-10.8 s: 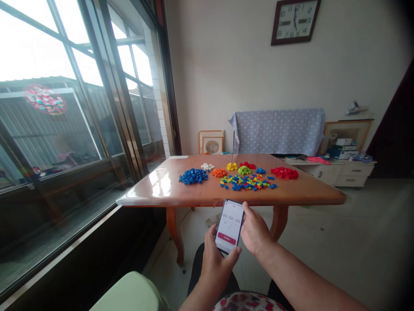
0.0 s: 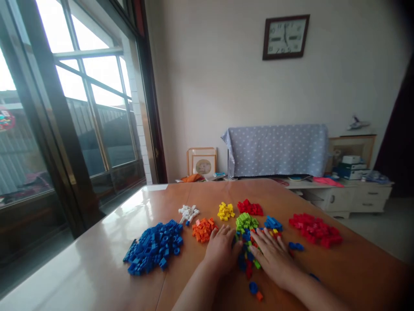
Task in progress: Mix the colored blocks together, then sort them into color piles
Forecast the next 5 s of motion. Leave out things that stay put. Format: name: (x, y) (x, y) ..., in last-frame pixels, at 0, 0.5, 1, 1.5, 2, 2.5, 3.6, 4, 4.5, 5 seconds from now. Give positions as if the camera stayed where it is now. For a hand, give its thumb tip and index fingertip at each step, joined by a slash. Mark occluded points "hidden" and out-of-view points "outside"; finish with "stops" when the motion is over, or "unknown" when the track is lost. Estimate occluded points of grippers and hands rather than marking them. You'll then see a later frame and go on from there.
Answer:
pile of mixed-color blocks: (249, 251) (256, 238) (255, 238) (251, 249) (255, 251) (260, 247) (260, 247) (260, 247) (257, 253) (256, 254)
large pile of red blocks: (315, 229) (315, 229) (315, 229) (315, 229) (315, 229) (299, 227) (250, 223) (250, 225) (248, 228) (254, 223)
pile of lime green blocks: (246, 223) (246, 223) (246, 223) (246, 223) (245, 223) (226, 217) (226, 217) (226, 217) (226, 215) (223, 207)
pile of yellow blocks: (226, 211) (226, 211) (226, 211) (226, 211) (226, 211) (226, 211) (226, 211) (226, 211) (219, 207) (221, 203)
small pile of red blocks: (250, 207) (250, 207) (250, 207) (250, 207) (250, 207) (250, 207) (250, 207) (240, 211) stops
left hand: (240, 243)/(240, 232) (234, 240)/(239, 240) (238, 247)/(240, 236) (231, 241)/(236, 240) (235, 239)/(236, 233) (226, 228)/(215, 218) (234, 234)/(222, 220) (237, 236)/(224, 220) (219, 220)/(212, 212) (141, 218)/(128, 221)
right hand: (252, 247)/(252, 233) (245, 262)/(239, 240) (254, 251)/(247, 234) (261, 240)/(255, 234) (256, 234)/(253, 225) (293, 208)/(298, 212) unknown

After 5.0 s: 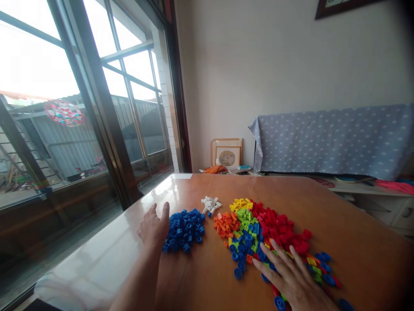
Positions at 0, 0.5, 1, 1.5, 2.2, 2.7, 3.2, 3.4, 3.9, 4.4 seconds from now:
pile of mixed-color blocks: (285, 263) (280, 260) (288, 263) (286, 255) (269, 235) (266, 234) (267, 244) (266, 245) (263, 236) (257, 233)
large pile of blue blocks: (183, 230) (206, 229) (230, 240) (230, 227) (229, 220) (232, 227) (229, 217) (227, 221) stops
large pile of red blocks: (278, 229) (278, 229) (278, 229) (278, 229) (278, 229) (278, 229) (278, 217) (278, 219) (285, 227) (285, 227)
pile of orange blocks: (226, 224) (226, 224) (241, 214) (243, 213) (243, 213) (246, 213) (243, 210) stops
pile of white blocks: (211, 205) (211, 205) (211, 205) (211, 205) (221, 198) (226, 195) stops
pile of lime green blocks: (246, 220) (246, 220) (246, 220) (246, 220) (246, 220) (258, 205) (256, 210) stops
pile of yellow blocks: (241, 205) (241, 205) (241, 205) (241, 205) (241, 205) (252, 197) (249, 199) stops
left hand: (168, 205)/(158, 204) (203, 208)/(197, 207) (233, 208)/(228, 207) (199, 196)/(195, 197) (225, 189)/(220, 198) (257, 198)/(249, 205) (275, 223)/(269, 229) (279, 243)/(275, 240) (281, 249)/(280, 237) (285, 257)/(286, 248)
right hand: (272, 310)/(258, 263) (248, 297)/(238, 250) (242, 272)/(234, 240) (255, 247)/(250, 231) (256, 250)/(246, 235) (256, 254)/(251, 235) (285, 226)/(284, 234) (290, 225)/(292, 237) (332, 247)/(319, 247) (313, 298)/(298, 307)

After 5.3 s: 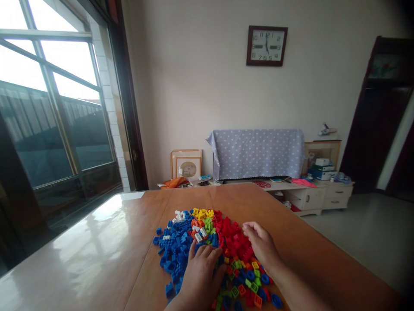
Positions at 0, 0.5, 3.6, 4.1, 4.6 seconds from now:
pile of mixed-color blocks: (213, 255) (213, 255) (212, 289) (212, 289) (209, 281)
large pile of blue blocks: (173, 249) (173, 249) (173, 249) (173, 249) (186, 253)
left hand: (222, 266)/(226, 254) (216, 253)/(217, 240) outside unknown
right hand: (247, 225)/(244, 227) (266, 232)/(265, 228) outside outside outside

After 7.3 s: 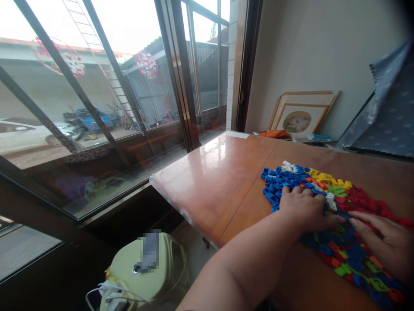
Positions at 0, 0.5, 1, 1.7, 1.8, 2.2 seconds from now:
pile of mixed-color blocks: (336, 225) (337, 226) (334, 225) (327, 222) (328, 221) (323, 215)
large pile of blue blocks: (281, 186) (282, 186) (280, 185) (282, 177) (282, 178) (286, 195)
left hand: (341, 216)/(323, 204) (330, 206)/(323, 202) (334, 213)/(329, 205) (339, 197)/(322, 185) (344, 211)/(334, 197) (302, 164)/(298, 165)

